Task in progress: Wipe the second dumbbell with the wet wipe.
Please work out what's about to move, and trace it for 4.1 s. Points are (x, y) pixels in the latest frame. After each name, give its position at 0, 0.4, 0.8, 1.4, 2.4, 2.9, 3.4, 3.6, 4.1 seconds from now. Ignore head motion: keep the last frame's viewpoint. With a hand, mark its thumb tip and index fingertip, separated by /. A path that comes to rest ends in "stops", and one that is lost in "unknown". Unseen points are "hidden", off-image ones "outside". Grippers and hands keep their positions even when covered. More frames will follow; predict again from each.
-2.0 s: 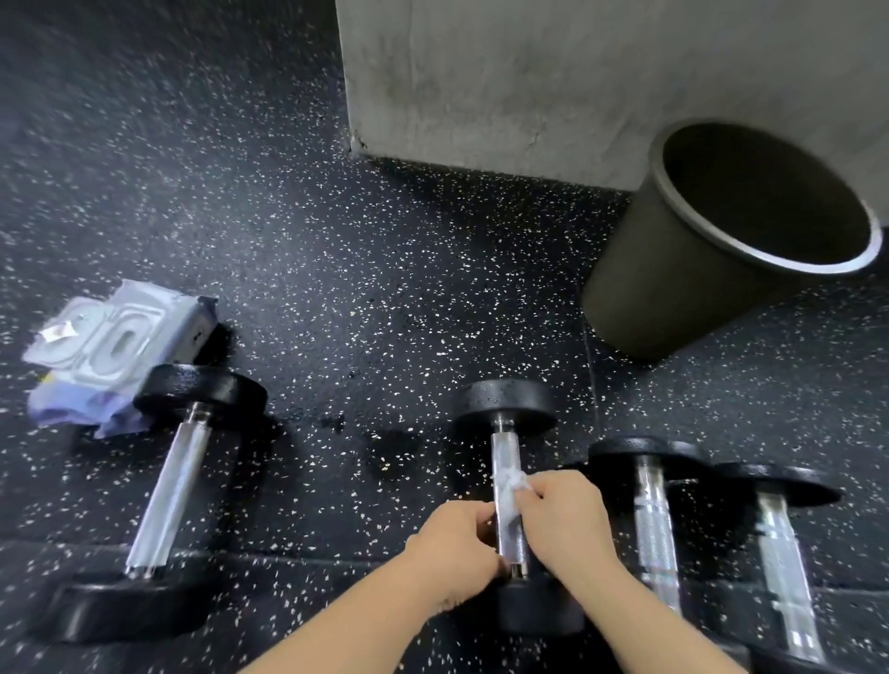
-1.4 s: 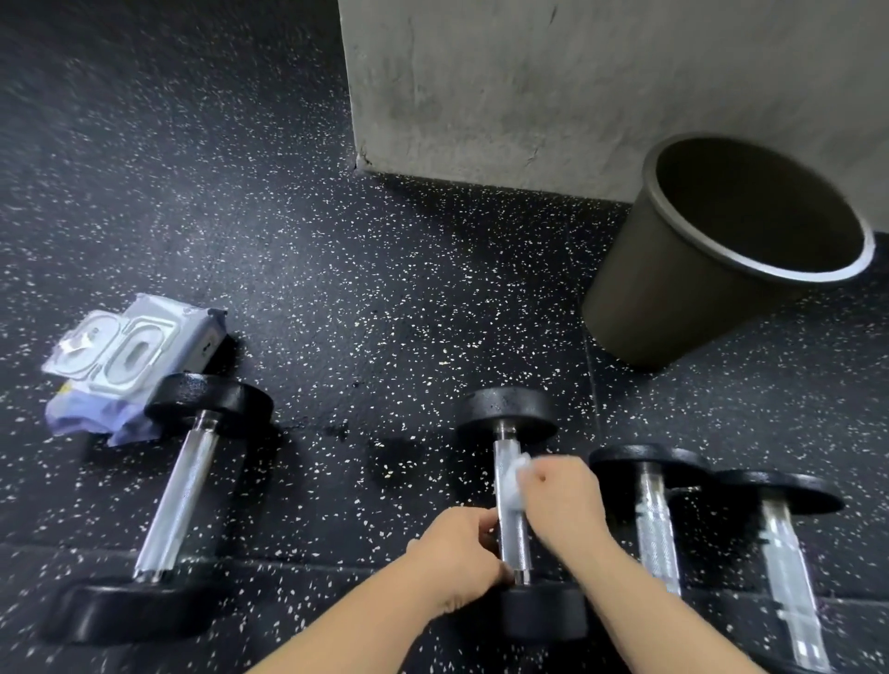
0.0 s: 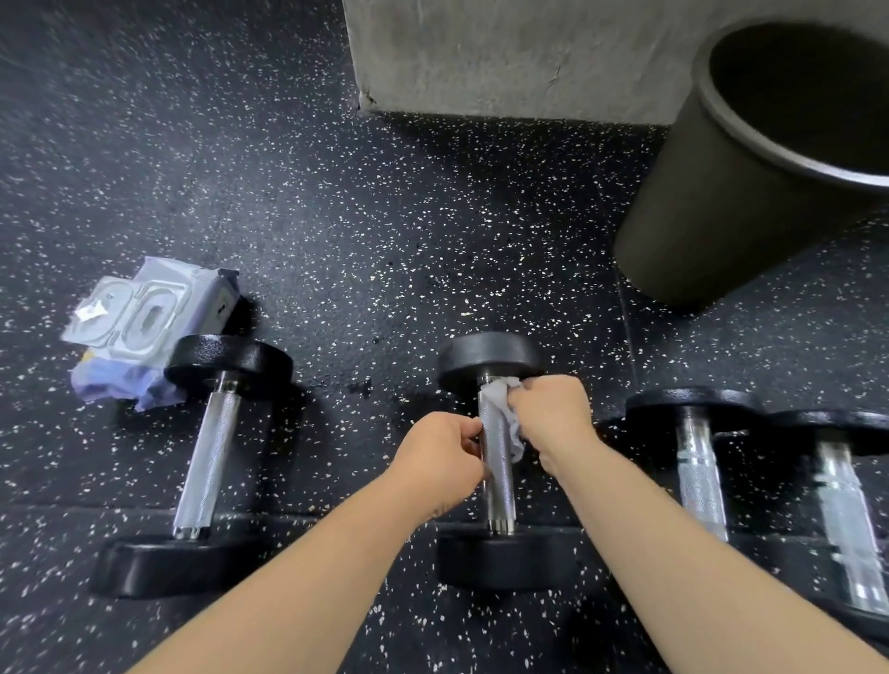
black dumbbell with chrome handle: (497, 454) (487, 453) (482, 455) (441, 456) (410, 455) (394, 456) (381, 456) (378, 457) (367, 454)
white wet wipe: (501, 413) (512, 504) (485, 410) (462, 409) (431, 470) (418, 407) (413, 413) (404, 405) (388, 489)
left hand: (485, 468)/(511, 446) (462, 462)/(497, 448) (485, 459)/(484, 448) (437, 458)/(454, 452) (404, 463)/(427, 452) (383, 465)/(388, 438) (379, 456)/(384, 440) (376, 459)/(381, 438) (357, 457)/(377, 444)
right hand: (510, 394)/(514, 412) (515, 508)/(510, 514) (474, 417)/(475, 426) (460, 403)/(455, 406) (426, 472)/(427, 480) (417, 414)/(414, 398) (409, 425)/(412, 410) (392, 402)/(394, 397) (398, 489)/(387, 511)

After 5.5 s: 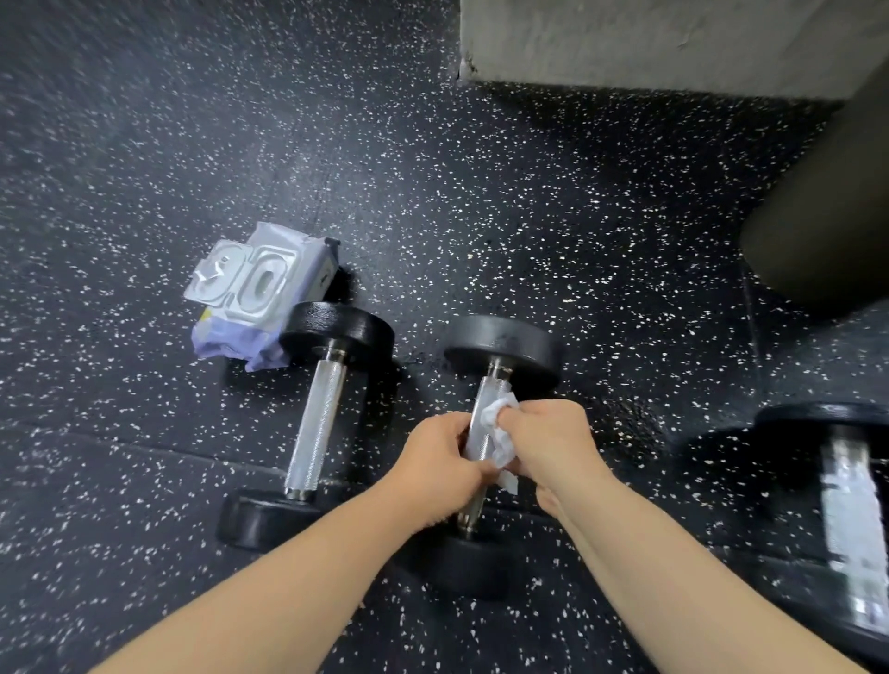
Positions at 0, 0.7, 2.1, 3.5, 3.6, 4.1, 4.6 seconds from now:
black dumbbell with chrome handle: (482, 449) (484, 441) (506, 444) (487, 446) (488, 447) (497, 454) (506, 464)
white wet wipe: (499, 428) (517, 395) (583, 376) (558, 357) (540, 366) (538, 396) (530, 416)
left hand: (497, 468)/(500, 452) (472, 440)/(499, 438) (530, 399)/(527, 369) (512, 399)/(499, 381) (510, 399)/(501, 385) (540, 394)/(527, 390) (556, 427)/(540, 437)
right hand: (497, 423)/(498, 436) (514, 392)/(509, 408) (562, 405)/(547, 357) (598, 307)/(538, 317) (580, 301)/(528, 303) (610, 331)/(573, 313) (629, 333)/(549, 338)

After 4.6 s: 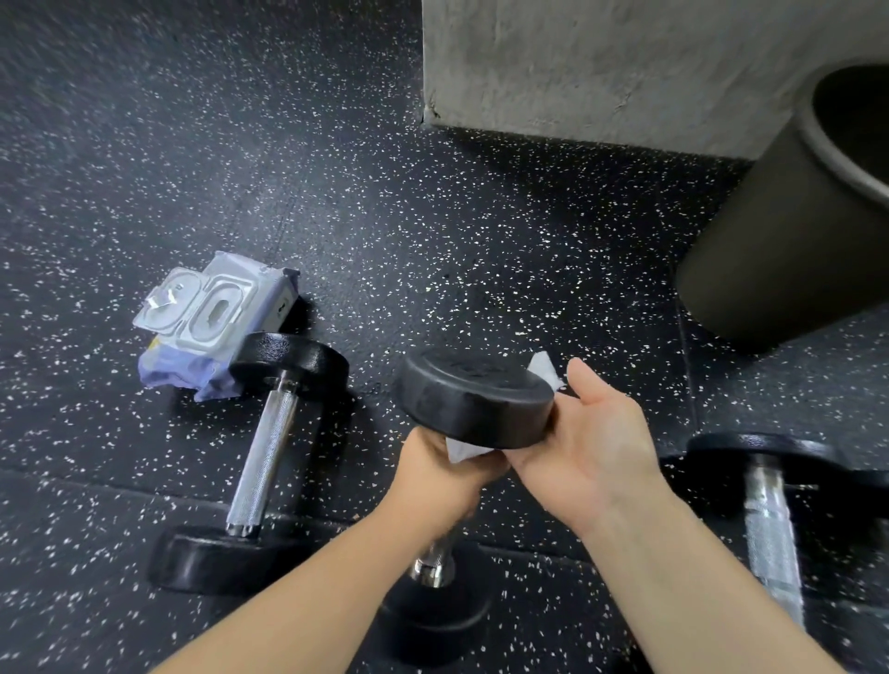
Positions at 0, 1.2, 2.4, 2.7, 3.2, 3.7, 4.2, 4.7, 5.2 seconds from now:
black dumbbell with chrome handle: (453, 495) (466, 493) (462, 490) (451, 480) (450, 489) (472, 492) (460, 490) (464, 498) (437, 485)
white wet wipe: (475, 447) (488, 431) (562, 375) (521, 416) (556, 379) (573, 376) (550, 372) (561, 376) (549, 459)
left hand: (502, 457)/(485, 467) (507, 452)/(495, 462) (499, 450)/(487, 464) (482, 445)/(495, 450) (490, 453)/(471, 429) (511, 461)/(500, 467) (495, 465)/(486, 457) (507, 462)/(482, 469) (468, 462)/(456, 471)
right hand: (566, 368)/(494, 372) (579, 343)/(498, 351) (580, 340)/(499, 347) (598, 344)/(574, 414) (576, 340)/(486, 347) (601, 346)/(544, 349) (580, 331)/(500, 323) (600, 342)/(573, 382) (562, 410)/(533, 415)

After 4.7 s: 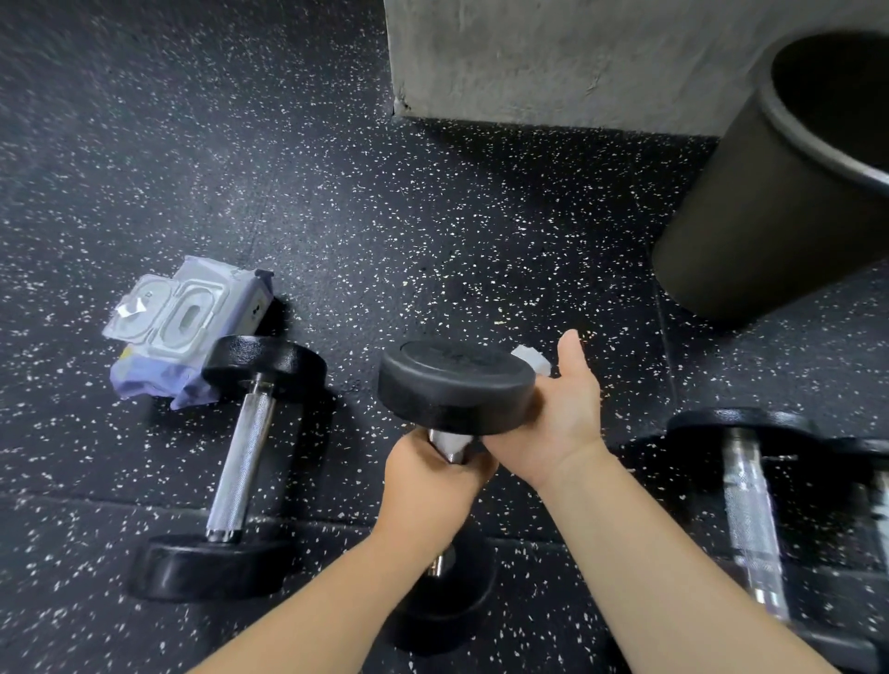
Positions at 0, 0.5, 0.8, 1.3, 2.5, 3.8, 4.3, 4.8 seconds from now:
black dumbbell with chrome handle: (444, 489) (416, 478) (439, 478) (416, 472) (413, 472) (442, 493) stops
white wet wipe: (531, 361) (522, 445) (600, 432) (500, 410) (490, 407) (576, 430) (456, 397) (457, 418)
left hand: (487, 451)/(461, 460) (448, 454)/(435, 463) (473, 450)/(455, 458) (447, 437)/(429, 451) (449, 427)/(428, 446) (492, 484)/(451, 484) (492, 493)/(452, 483) (495, 498)/(461, 497)
right hand: (570, 325)/(540, 367) (534, 396)/(505, 403) (601, 416)/(571, 382) (508, 389)/(506, 344) (492, 367)/(479, 338) (541, 410)/(510, 416) (482, 377)/(445, 389) (487, 390)/(447, 418)

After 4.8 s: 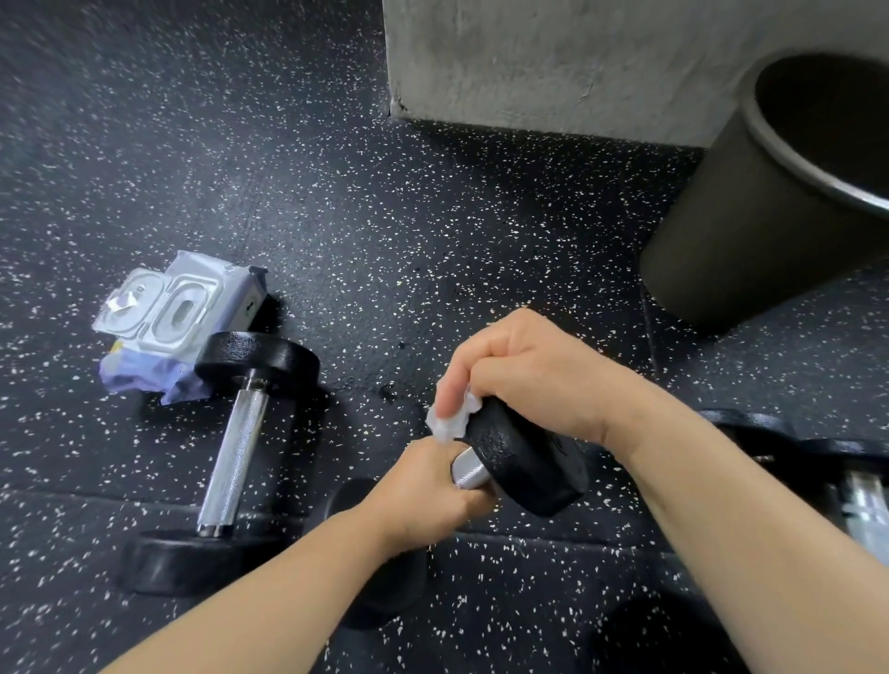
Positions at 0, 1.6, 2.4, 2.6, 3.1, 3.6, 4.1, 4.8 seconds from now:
black dumbbell with chrome handle: (439, 493) (405, 465) (406, 464) (403, 467) (398, 468) (398, 468) (383, 467) (405, 471)
white wet wipe: (451, 416) (454, 393) (510, 372) (528, 371) (484, 364) (481, 394) (496, 377) (460, 361)
left hand: (485, 495)/(452, 494) (465, 431)/(445, 451) (445, 438)/(423, 442) (436, 436)/(415, 445) (434, 434)/(411, 449) (430, 435)/(410, 443) (430, 396)/(407, 421) (464, 403)/(442, 419)
right hand: (480, 389)/(442, 415) (492, 423)/(448, 390) (517, 394)/(516, 339) (535, 372)/(522, 337) (482, 384)/(450, 373) (503, 352)/(455, 365) (493, 355)/(476, 353) (484, 368)/(454, 374)

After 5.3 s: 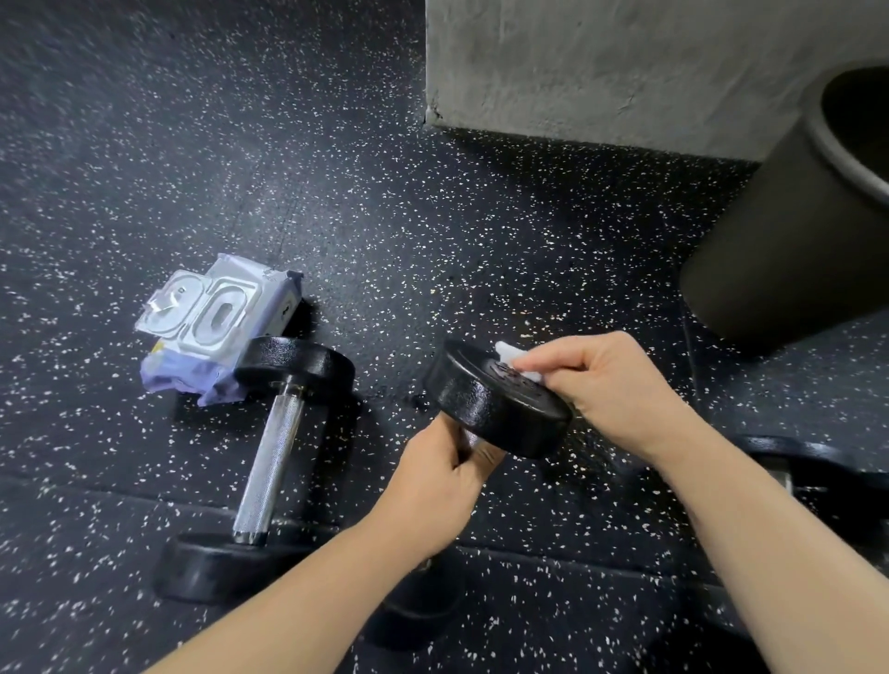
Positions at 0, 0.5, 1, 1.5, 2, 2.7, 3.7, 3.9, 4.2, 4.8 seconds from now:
black dumbbell with chrome handle: (447, 491) (453, 493) (457, 488) (465, 498) (464, 492) (453, 488) (477, 448) (486, 455) stops
white wet wipe: (517, 359) (465, 364) (530, 366) (478, 344) (561, 396) (544, 376) (582, 418) (579, 439) (611, 425) (579, 418)
left hand: (512, 423)/(485, 445) (518, 425)/(486, 444) (533, 432)/(503, 448) (550, 457)/(517, 471) (540, 445)/(534, 456) (518, 431)/(498, 446) (510, 414)/(495, 405) (517, 417)/(497, 408) (479, 480)/(473, 453) (477, 486)/(479, 460)
right hand: (540, 376)/(508, 367) (495, 366)/(458, 365) (561, 392)/(530, 384) (507, 354)/(478, 347) (583, 418)/(565, 415) (565, 392)/(532, 387) (604, 422)/(583, 386) (593, 440)/(578, 407) (632, 406)/(606, 385) (591, 378)/(560, 354)

